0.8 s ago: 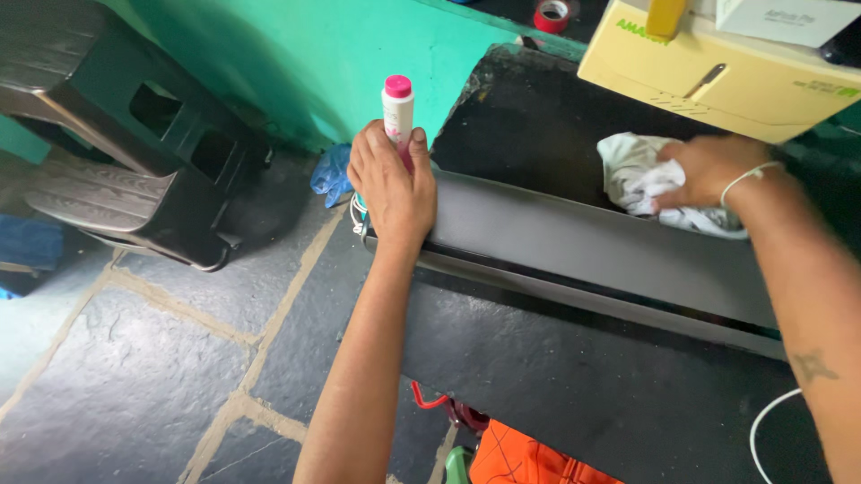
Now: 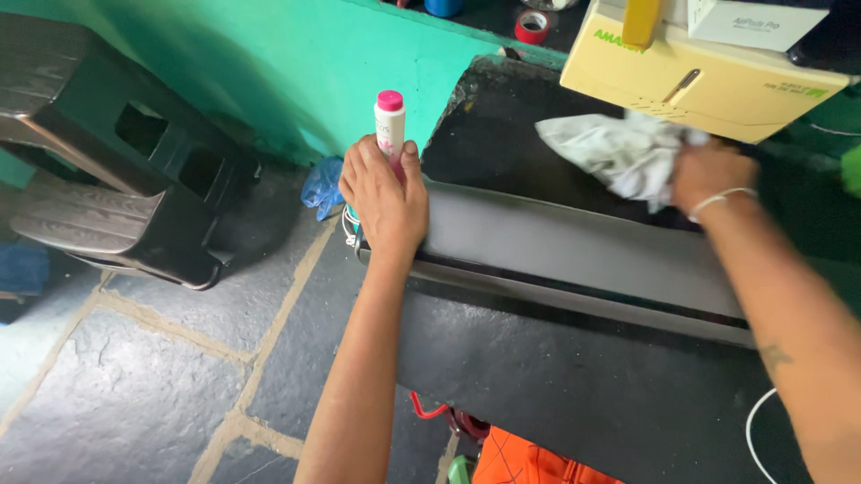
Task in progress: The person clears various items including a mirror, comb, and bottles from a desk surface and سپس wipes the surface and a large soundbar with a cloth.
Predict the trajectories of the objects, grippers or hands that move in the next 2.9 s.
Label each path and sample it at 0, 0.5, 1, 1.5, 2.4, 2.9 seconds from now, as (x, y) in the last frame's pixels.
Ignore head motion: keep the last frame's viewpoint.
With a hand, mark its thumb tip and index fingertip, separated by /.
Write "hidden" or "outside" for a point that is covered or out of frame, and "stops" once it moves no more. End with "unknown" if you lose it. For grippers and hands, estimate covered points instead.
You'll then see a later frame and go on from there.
white cloth: (622, 155) (480, 108) (474, 122) (619, 249) (652, 424) (652, 424)
small white bottle with pink cap: (390, 134) (390, 131) (392, 134) (381, 126) (560, 350) (528, 324)
long black soundbar: (706, 285) (706, 285) (706, 285) (706, 285) (706, 285) (774, 316)
left hand: (411, 144)/(383, 139) (412, 143)/(381, 135) (413, 148)/(382, 137) (407, 146)/(374, 138) (582, 390)/(570, 335) (532, 309)/(473, 262)
right hand: (668, 185)/(684, 157) (497, 133)/(520, 94) (506, 126)/(509, 88) (717, 305)/(705, 233) outside (856, 387)/outside

